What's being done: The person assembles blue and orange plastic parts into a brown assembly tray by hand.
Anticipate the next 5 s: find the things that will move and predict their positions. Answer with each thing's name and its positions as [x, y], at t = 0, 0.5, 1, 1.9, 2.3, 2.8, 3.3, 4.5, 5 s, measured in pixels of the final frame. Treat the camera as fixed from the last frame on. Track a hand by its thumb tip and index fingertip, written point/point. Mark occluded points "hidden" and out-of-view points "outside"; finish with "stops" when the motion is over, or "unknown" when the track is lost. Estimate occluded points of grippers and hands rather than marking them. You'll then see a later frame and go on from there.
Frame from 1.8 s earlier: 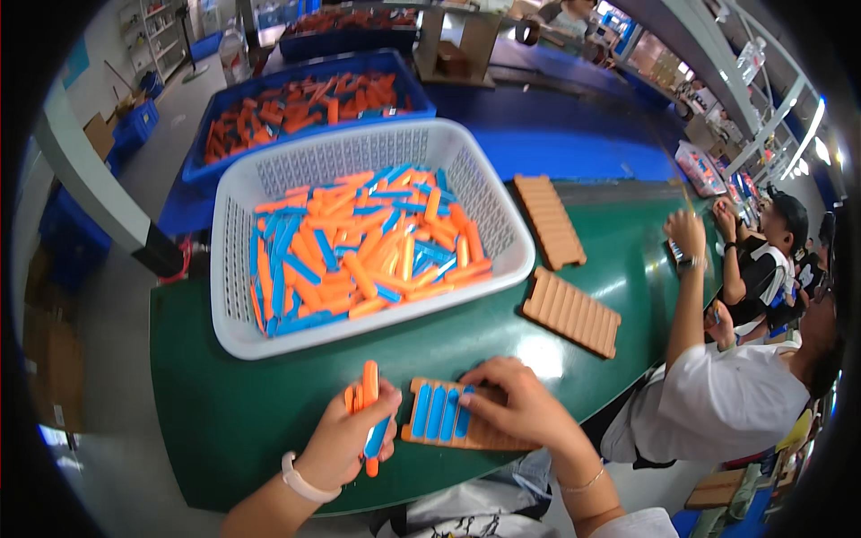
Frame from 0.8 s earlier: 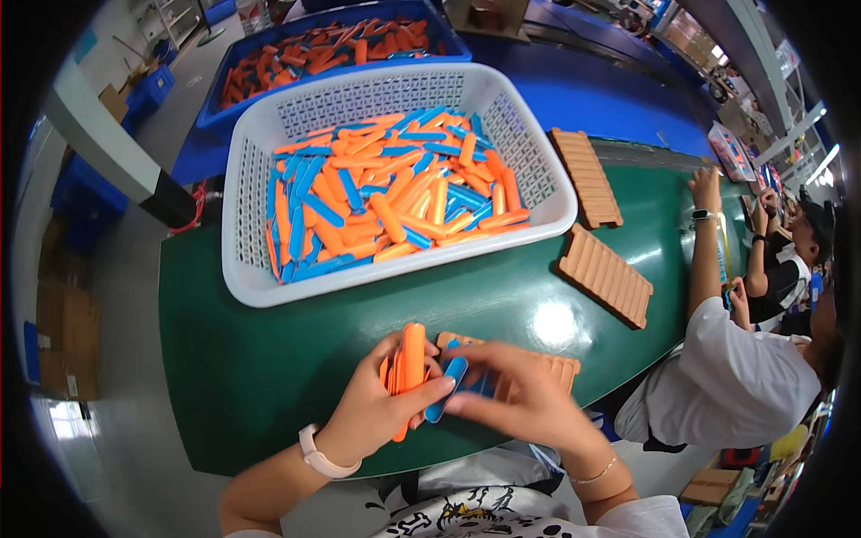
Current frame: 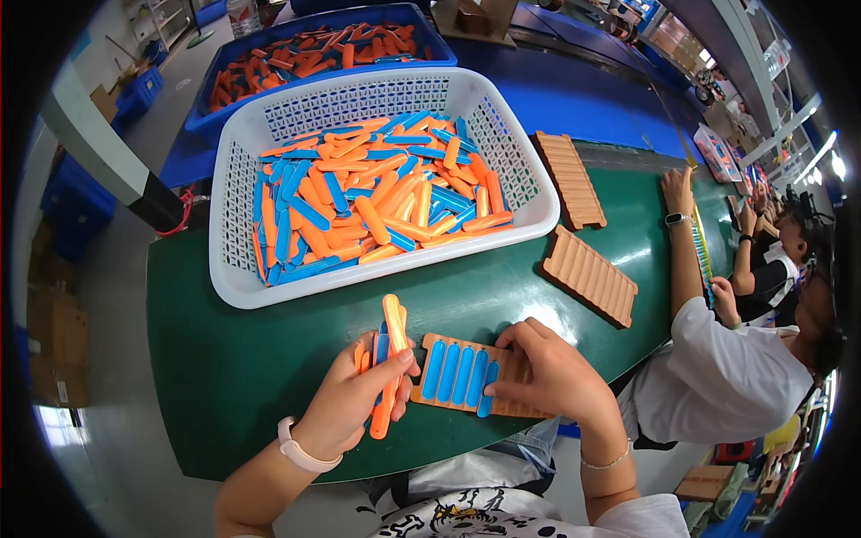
bunch of blue and orange plastic parts: [383, 366] [414, 380] [410, 376] [403, 372] [420, 390] [400, 377] [399, 384] [399, 373] [408, 397]
blue and orange plastic part: hidden hidden [536, 329] [506, 381] stops
blue and orange plastic part: hidden hidden hidden [428, 353] [447, 376] [522, 329] [515, 387] stops
blue and orange plastic part: hidden hidden hidden hidden hidden [446, 364] [448, 379] [528, 383] [528, 384]
left hand: [411, 355]/[410, 348] [449, 393]/[432, 396] [446, 396]/[432, 407] [435, 384]/[423, 389] [454, 409]/[443, 411] [430, 372]/[427, 384] [430, 383]/[427, 394] [418, 381]/[428, 363] [426, 397]/[429, 398]
right hand: [496, 386]/[508, 347] [467, 372]/[468, 336] [568, 334]/[564, 333] [507, 378]/[508, 349] [459, 384]/[456, 366] [551, 332]/[558, 330] [514, 416]/[520, 403] [538, 370]/[545, 340] [456, 385]/[458, 372]

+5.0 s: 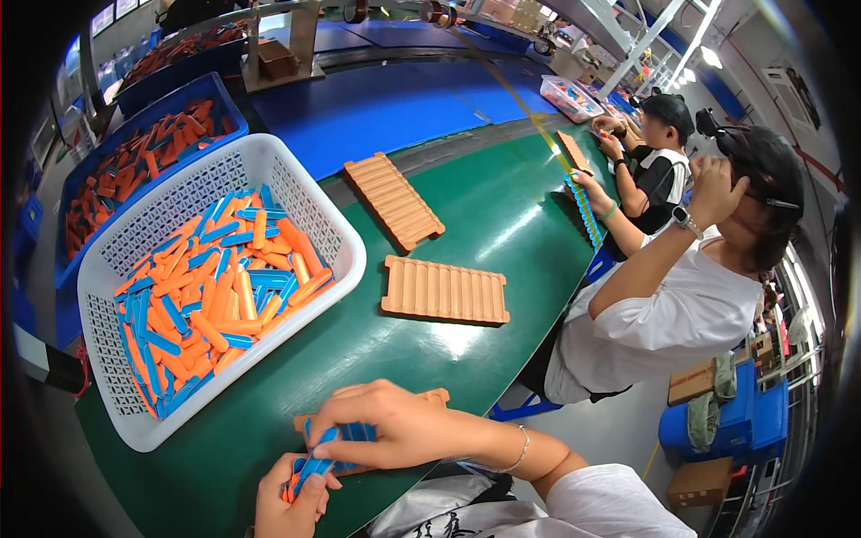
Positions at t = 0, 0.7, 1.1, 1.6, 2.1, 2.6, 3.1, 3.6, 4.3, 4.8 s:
bunch of blue and orange plastic parts: [304, 477] [297, 462] [293, 462] [296, 450] [314, 473] [317, 481] [311, 477] [312, 471] [302, 465] [280, 468]
blue and orange plastic part: [320, 453] [440, 383] [427, 410] [421, 397] hidden hidden hidden [431, 414] stops
blue and orange plastic part: hidden hidden hidden hidden [342, 461] [337, 474] [396, 443] [443, 415] [450, 407] [435, 407]
left hand: [319, 473]/[324, 471] [302, 449]/[314, 461] [306, 456]/[317, 477] [307, 447]/[319, 455] [338, 474]/[344, 475] [349, 478]/[341, 469] [345, 478]/[333, 466] [337, 467]/[333, 461] [332, 464]/[322, 451] [312, 457]/[308, 458]
right hand: [327, 460]/[327, 446] [433, 408]/[443, 381] [433, 428]/[422, 393] [435, 416]/[412, 383] [368, 459]/[347, 437] [362, 473]/[341, 463] [374, 452]/[355, 434] [453, 393]/[454, 389] [449, 389]/[450, 377] [439, 388]/[433, 373]

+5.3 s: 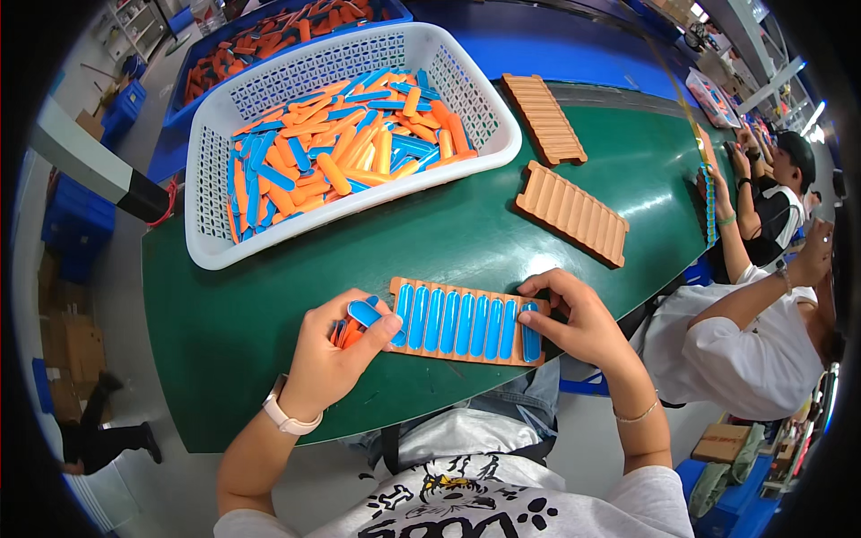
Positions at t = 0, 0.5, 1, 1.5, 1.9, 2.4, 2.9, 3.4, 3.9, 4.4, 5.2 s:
bunch of blue and orange plastic parts: [355, 324] [353, 320] [363, 319] [272, 286] [241, 278] [351, 312] [376, 335] [336, 301] [350, 322] [344, 301] [308, 285]
brown slotted assembly tray: [573, 214] [573, 214] [571, 208] [426, 403] [378, 359] [471, 300] [432, 347] stops
blue and orange plastic part: hidden hidden hidden hidden hidden hidden [401, 331] [396, 303] [387, 286] stops
blue and orange plastic part: hidden hidden hidden hidden hidden hidden hidden [351, 301] [376, 322] [390, 310] [399, 306]
left hand: [396, 320]/[387, 326] [392, 317]/[383, 323] [396, 316]/[388, 324] [283, 253]/[291, 265] [236, 241]/[252, 257] [387, 312]/[373, 314] [408, 349]/[394, 338] [371, 308]/[336, 315] [396, 333]/[364, 330] [358, 296]/[364, 309] [328, 285]/[333, 294]
right hand: [525, 319]/[528, 291] [529, 323]/[543, 301] [581, 250]/[602, 193] [463, 451]/[463, 373] [389, 405]/[408, 331] [471, 347]/[501, 276] [395, 313]/[393, 299] [404, 280]/[424, 269] [386, 317]/[383, 301] [403, 306]/[428, 285] [373, 269]/[358, 244]

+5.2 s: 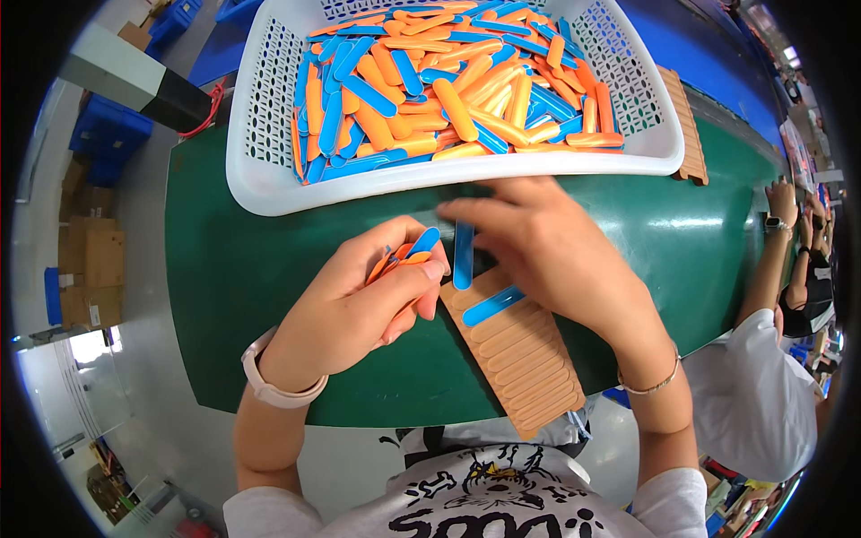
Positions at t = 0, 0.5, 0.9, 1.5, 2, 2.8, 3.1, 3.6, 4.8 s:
bunch of blue and orange plastic parts: [406, 258] [413, 267] [420, 269] [417, 254] [430, 278] [461, 340] [470, 359] [445, 335] [460, 319]
blue and orange plastic part: [463, 253] [475, 261] [483, 267] [489, 292] [501, 286] [509, 281] stops
left hand: [438, 267]/[438, 276] [444, 275]/[447, 283] [451, 272]/[449, 281] [449, 257]/[447, 266] [461, 293]/[460, 284] [491, 313]/[506, 343] [495, 348]/[509, 363] [485, 296]/[492, 335] [507, 319]/[495, 295]
right hand: [484, 246]/[474, 211] [489, 260]/[495, 239] [511, 254]/[512, 248] [518, 276]/[500, 266] [532, 286]/[505, 263] outside outside [619, 288]/[601, 264] [494, 356]/[495, 309]

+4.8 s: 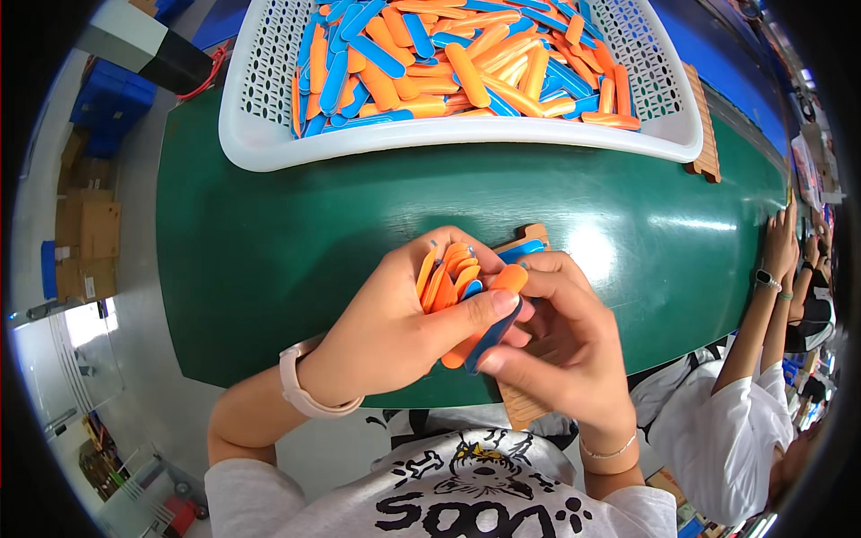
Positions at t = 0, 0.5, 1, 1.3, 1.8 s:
bunch of blue and orange plastic parts: [457, 293] [414, 268] [409, 273] [419, 280] [419, 261]
blue and orange plastic part: [494, 332] [537, 286] [518, 315] stops
blue and orange plastic part: hidden [453, 264] [431, 278] [457, 284] [556, 319]
left hand: [509, 296]/[496, 270] [445, 217]/[435, 223] [442, 221]/[454, 196] [449, 225]/[458, 197] [454, 205]/[470, 196]
right hand: [492, 336]/[496, 285] [561, 293]/[549, 279] [547, 309]/[569, 295] [484, 343]/[503, 316] [573, 316]/[573, 303]

